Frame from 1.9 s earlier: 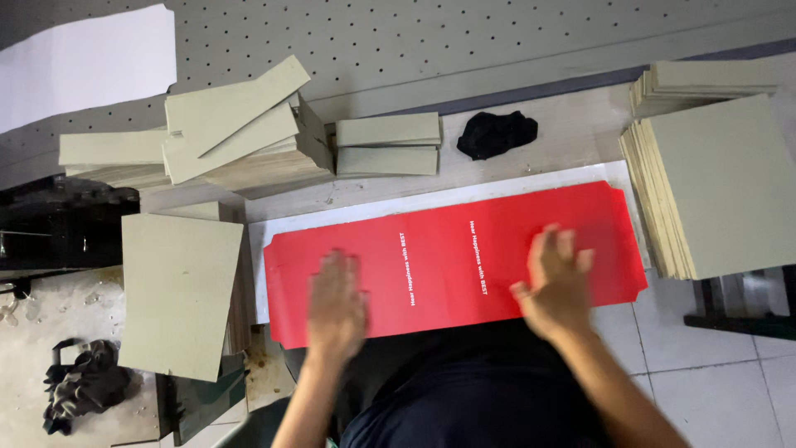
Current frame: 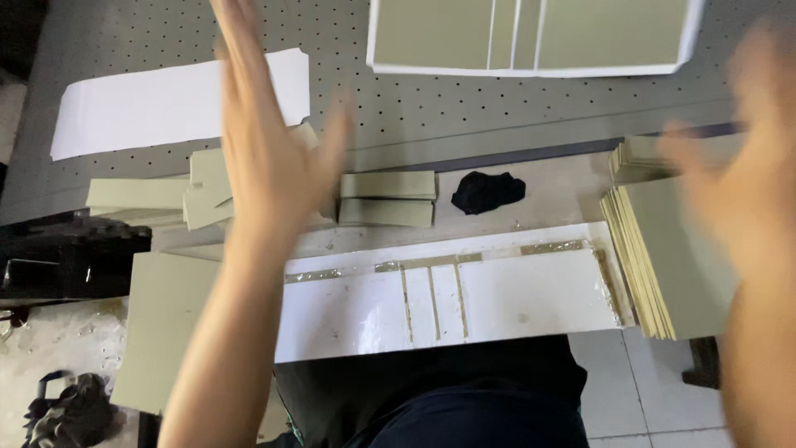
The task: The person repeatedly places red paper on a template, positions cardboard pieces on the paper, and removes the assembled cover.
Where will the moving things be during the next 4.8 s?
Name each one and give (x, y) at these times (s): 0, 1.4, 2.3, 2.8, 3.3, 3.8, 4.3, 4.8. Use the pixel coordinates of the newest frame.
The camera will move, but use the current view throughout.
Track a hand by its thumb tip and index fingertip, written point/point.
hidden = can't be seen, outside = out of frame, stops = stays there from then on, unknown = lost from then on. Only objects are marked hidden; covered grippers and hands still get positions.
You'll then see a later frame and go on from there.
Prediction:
large grey cardboard panel: (684, 255) (542, 318) (533, 307) stops
large grey cardboard panel: hidden (702, 257) (702, 257) (711, 238) (344, 334) (344, 327) (342, 328) (336, 330)
narrow cardboard strip: (387, 213) (387, 213) (387, 213) (387, 213) (387, 213) (387, 213) (385, 216) (398, 228)
left hand: (338, 93)/outside (382, 344)/(385, 328) (359, 343)/(365, 318) (324, 368)/(308, 325) (347, 353)/(328, 323) (349, 344)/(331, 314) (346, 337)/(328, 313) (399, 339)/(400, 320)
right hand: (674, 128)/(759, 36) (560, 356)/(539, 348) (605, 333)/(615, 293) (716, 308)/(718, 268) (371, 384)/(354, 371) (372, 371)/(354, 358) (405, 245)/(399, 228) (439, 242)/(435, 237)

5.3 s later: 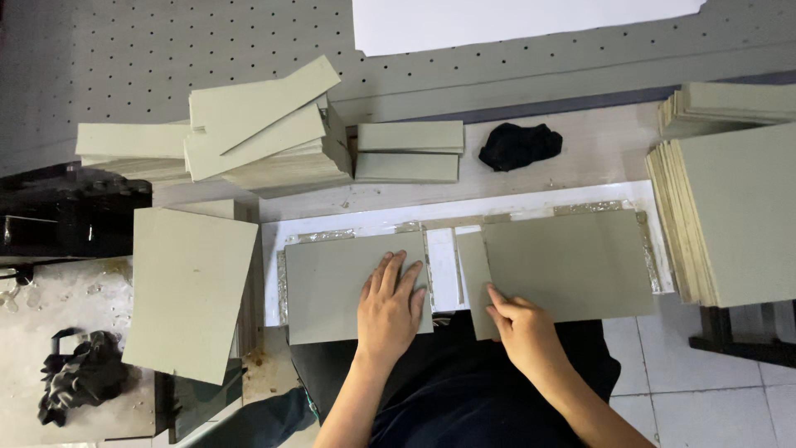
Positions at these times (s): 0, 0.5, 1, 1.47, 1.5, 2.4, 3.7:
narrow cardboard strip: (407, 167) (407, 167) (403, 166) (444, 192) (444, 214) (474, 285) (443, 274)
narrow cardboard strip: hidden hidden hidden (418, 197) (417, 219) (435, 148) (427, 149)
left hand: (422, 290)/(419, 265) (469, 283)/(476, 264) (471, 285)/(470, 257) (401, 293)/(398, 266) (398, 292)/(397, 267) (438, 169)/(421, 141) (444, 273)/(446, 251)
right hand: (490, 311)/(485, 291) (475, 295)/(477, 290) (429, 187)/(422, 173) (470, 236)/(454, 214) (472, 256)/(458, 232) (492, 317)/(482, 295) (457, 301)/(458, 278)

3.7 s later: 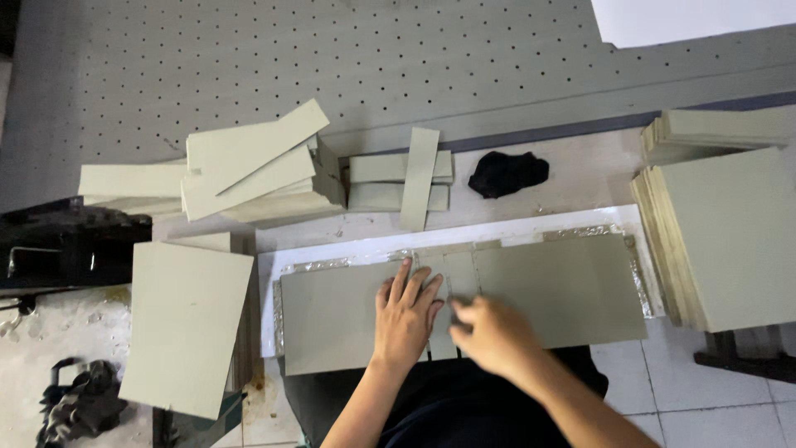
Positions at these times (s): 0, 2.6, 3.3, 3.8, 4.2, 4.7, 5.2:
red cover paper: (690, 17) (512, 196) (457, 309) (468, 372) (469, 335) (478, 311) (478, 306)
narrow cardboard strip: (437, 302) (445, 338) (445, 338) hidden hidden hidden hidden
left hand: (439, 301)/(439, 279) (58, 264)/(23, 270) unknown

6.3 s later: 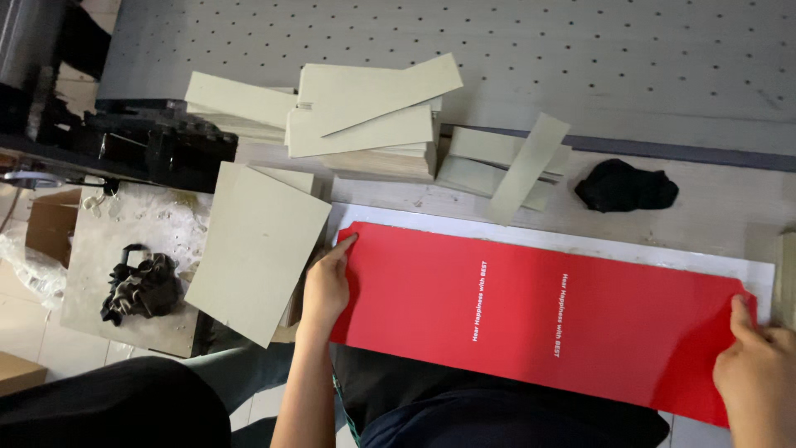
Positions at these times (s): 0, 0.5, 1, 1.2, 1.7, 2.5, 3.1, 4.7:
left hand: (337, 262)/(354, 235) (340, 267)/(353, 234) (498, 269)/(491, 229) (427, 257)/(398, 218) (428, 258)/(404, 221) (474, 318)/(476, 285) (515, 289)/(516, 245) (347, 330)/(345, 315)
right hand: (745, 343)/(736, 301) (738, 344)/(733, 303) (502, 287)/(519, 248) (597, 293)/(632, 257) (647, 288)/(692, 280) (542, 352)/(589, 297) (509, 276)/(552, 236) (730, 383)/(700, 381)

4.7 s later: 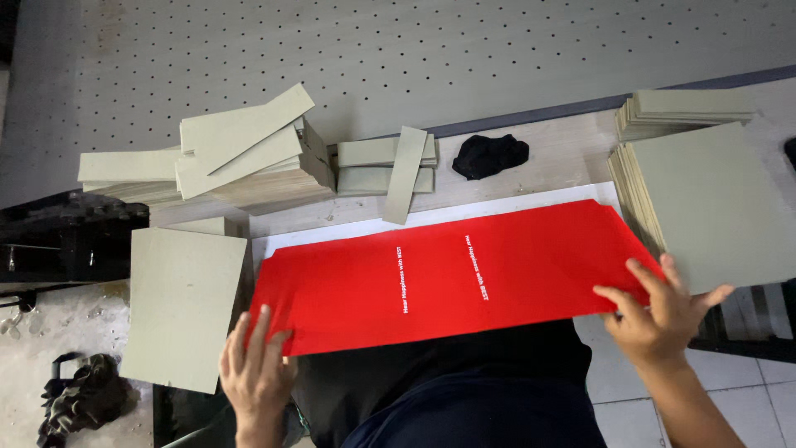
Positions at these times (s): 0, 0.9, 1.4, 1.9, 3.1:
red cover paper: (442, 275) outside outside stops
large grey cardboard panel: hidden (367, 2) outside stops
large grey cardboard panel: (714, 208) (714, 208) (714, 208) (711, 194) (546, 270)
left hand: (288, 344)/(286, 333) outside (287, 232)/(244, 171) (283, 173)/(249, 145) (445, 325)/(452, 309)

